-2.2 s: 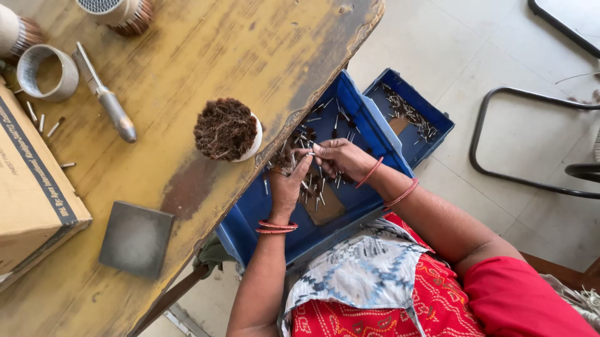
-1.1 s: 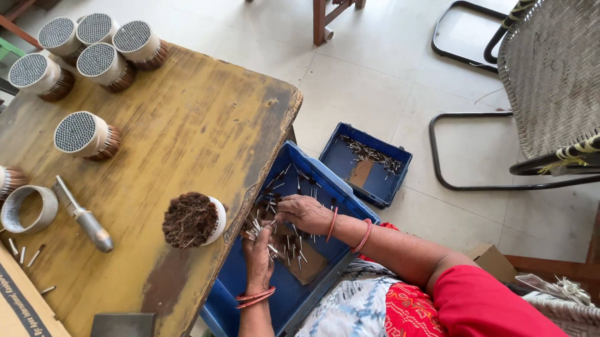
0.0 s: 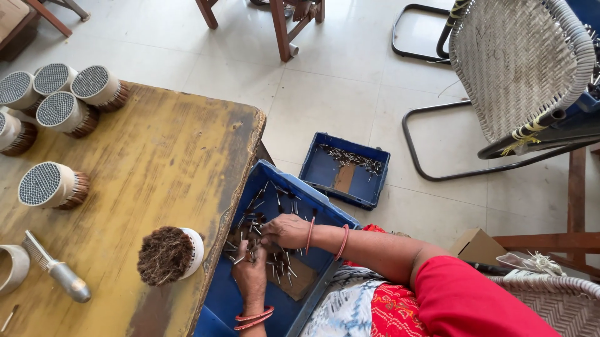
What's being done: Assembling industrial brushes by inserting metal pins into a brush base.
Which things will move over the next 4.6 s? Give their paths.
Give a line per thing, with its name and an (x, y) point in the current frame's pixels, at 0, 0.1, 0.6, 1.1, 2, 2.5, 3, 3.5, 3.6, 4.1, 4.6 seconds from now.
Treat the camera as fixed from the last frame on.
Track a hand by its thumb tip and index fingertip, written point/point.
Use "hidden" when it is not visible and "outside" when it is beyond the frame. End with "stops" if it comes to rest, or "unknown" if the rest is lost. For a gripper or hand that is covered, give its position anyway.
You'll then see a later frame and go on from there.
bunch of metal pins with brown bristles: (247, 249) (246, 250) (247, 248) (246, 249) (247, 252) (242, 254) (245, 250) (249, 250) (252, 249) (247, 247) (234, 258)
left hand: (258, 246)/(252, 243) (258, 244)/(254, 240) (260, 246)/(261, 253) (265, 246)/(261, 243) (260, 248)/(256, 246) (253, 246)/(251, 247) (257, 244)/(253, 240) (258, 252)/(256, 241) (258, 249)/(254, 242) (258, 244)/(262, 242) (246, 247)/(244, 243)
right hand: (263, 242)/(264, 238) (262, 240)/(265, 238) (263, 240)/(259, 235) (266, 241)/(260, 240) (268, 244)/(266, 241) (264, 240)/(259, 238) (267, 239)/(264, 242) (268, 247)/(266, 237) (268, 248)/(261, 239) (266, 222)/(265, 221) (253, 226)/(251, 225)

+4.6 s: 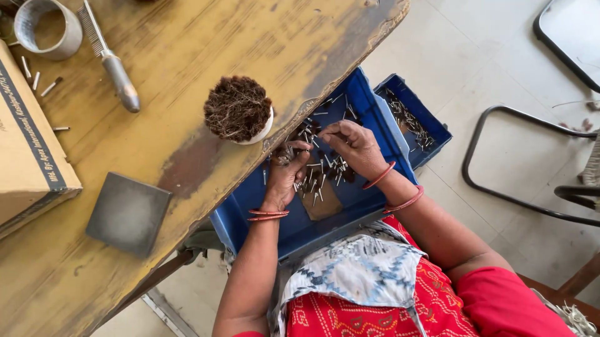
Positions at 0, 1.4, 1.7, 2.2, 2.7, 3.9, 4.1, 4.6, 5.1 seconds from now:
bunch of metal pins with brown bristles: (289, 156) (293, 155) (296, 164) (288, 162) (293, 159) (299, 150) (296, 152) (298, 156) (299, 169)
left hand: (306, 153)/(304, 149) (309, 161)/(308, 150) (295, 143)/(311, 145) (281, 139)/(290, 140) (291, 143)/(301, 137) (312, 152)/(313, 142) (308, 154)/(309, 147) (306, 152)/(306, 145) (295, 146)/(301, 138)
right hand: (326, 137)/(324, 135) (294, 172)/(290, 156) (316, 140)/(310, 134) (306, 177)/(283, 172) (297, 180)/(292, 161) (313, 138)/(308, 128) (304, 160)/(297, 150) (301, 164)/(296, 151) (302, 170)/(300, 160)

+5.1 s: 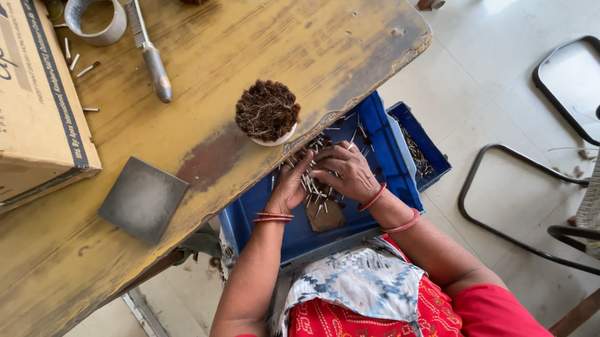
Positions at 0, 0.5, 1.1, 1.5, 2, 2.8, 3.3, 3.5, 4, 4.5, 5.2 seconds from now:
bunch of metal pins with brown bristles: (307, 178) (309, 185) (303, 169) (304, 166) (305, 176) (306, 175) (309, 177) (308, 172) (308, 180) (302, 175) (307, 191)
left hand: (307, 155)/(313, 149) (321, 174)/(316, 150) (321, 177)/(323, 164) (321, 177)/(323, 160) (317, 168)/(314, 152) (313, 162)/(314, 152) (303, 156)/(312, 153) (309, 155)/(318, 155) (315, 164)/(318, 156) (297, 155)/(304, 153) (318, 182)/(316, 162)
right hand: (314, 178)/(313, 168) (307, 207)/(299, 149) (314, 178)/(306, 166) (318, 177)/(305, 166) (319, 170)/(314, 163) (324, 164)/(324, 157) (319, 183)/(310, 173) (328, 169)/(324, 161) (327, 176)/(321, 159) (315, 179)/(316, 172) (303, 205)/(293, 157)

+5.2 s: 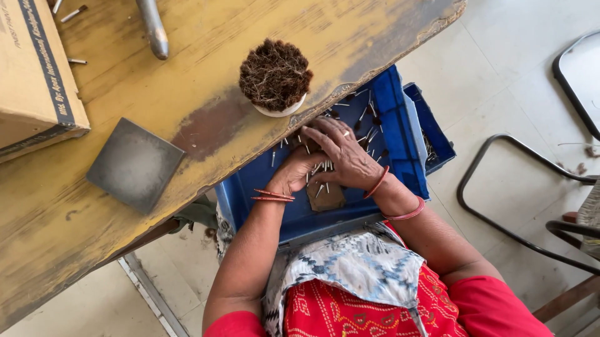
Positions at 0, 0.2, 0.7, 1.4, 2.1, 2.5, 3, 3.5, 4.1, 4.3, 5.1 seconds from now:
bunch of metal pins with brown bristles: (317, 165) (313, 167) (305, 144) (297, 145) (297, 149) (310, 136) (332, 153) (330, 157) (324, 167) (331, 167) (325, 157)
left hand: (329, 157)/(329, 135) (325, 150)/(327, 136) (307, 129)/(322, 129) (307, 150)/(310, 138) (319, 146)/(319, 134) (311, 138)/(309, 137) (331, 166)/(331, 169) (321, 143)/(327, 140) (325, 179)/(327, 175) (335, 179)/(338, 171) (321, 154)/(324, 148)
right hand: (312, 179)/(307, 127) (309, 184)/(304, 131) (327, 171)/(313, 161) (325, 185)/(323, 146) (318, 183)/(318, 148) (328, 169)/(336, 132) (337, 143)/(339, 139) (334, 141)/(345, 145) (318, 170)/(330, 170) (329, 153)/(338, 156) (331, 168)/(343, 139)

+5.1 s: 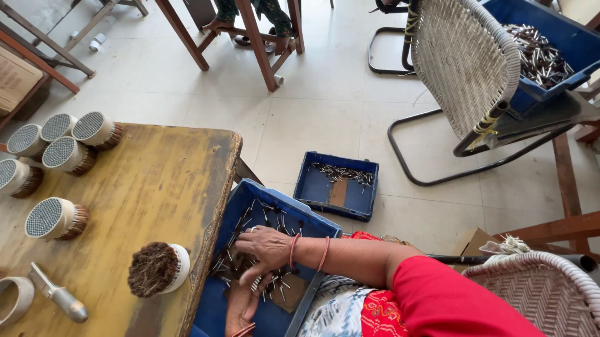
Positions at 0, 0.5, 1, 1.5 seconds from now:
bunch of metal pins with brown bristles: (251, 276) (254, 282) (292, 275) hidden
left hand: (256, 272)/(257, 266) (260, 269)/(255, 256) (301, 280)/(300, 274) (290, 274)/(292, 266)
right hand: (246, 286)/(241, 259) (264, 298)/(230, 279) (201, 202)/(192, 177) (194, 149)/(213, 143)

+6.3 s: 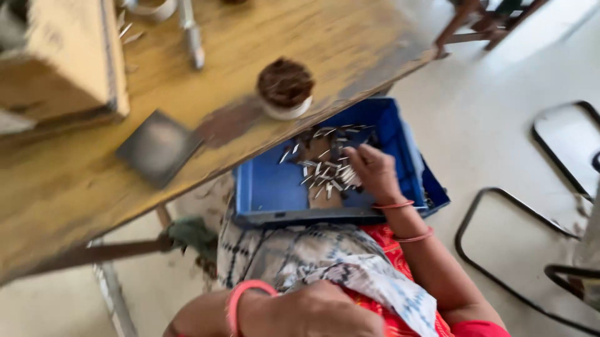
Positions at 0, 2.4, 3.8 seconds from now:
bunch of metal pins with brown bristles: (347, 174) (350, 163) (335, 151)
right hand: (348, 150)/(364, 163) (347, 140)/(361, 150) (350, 182)/(365, 133)

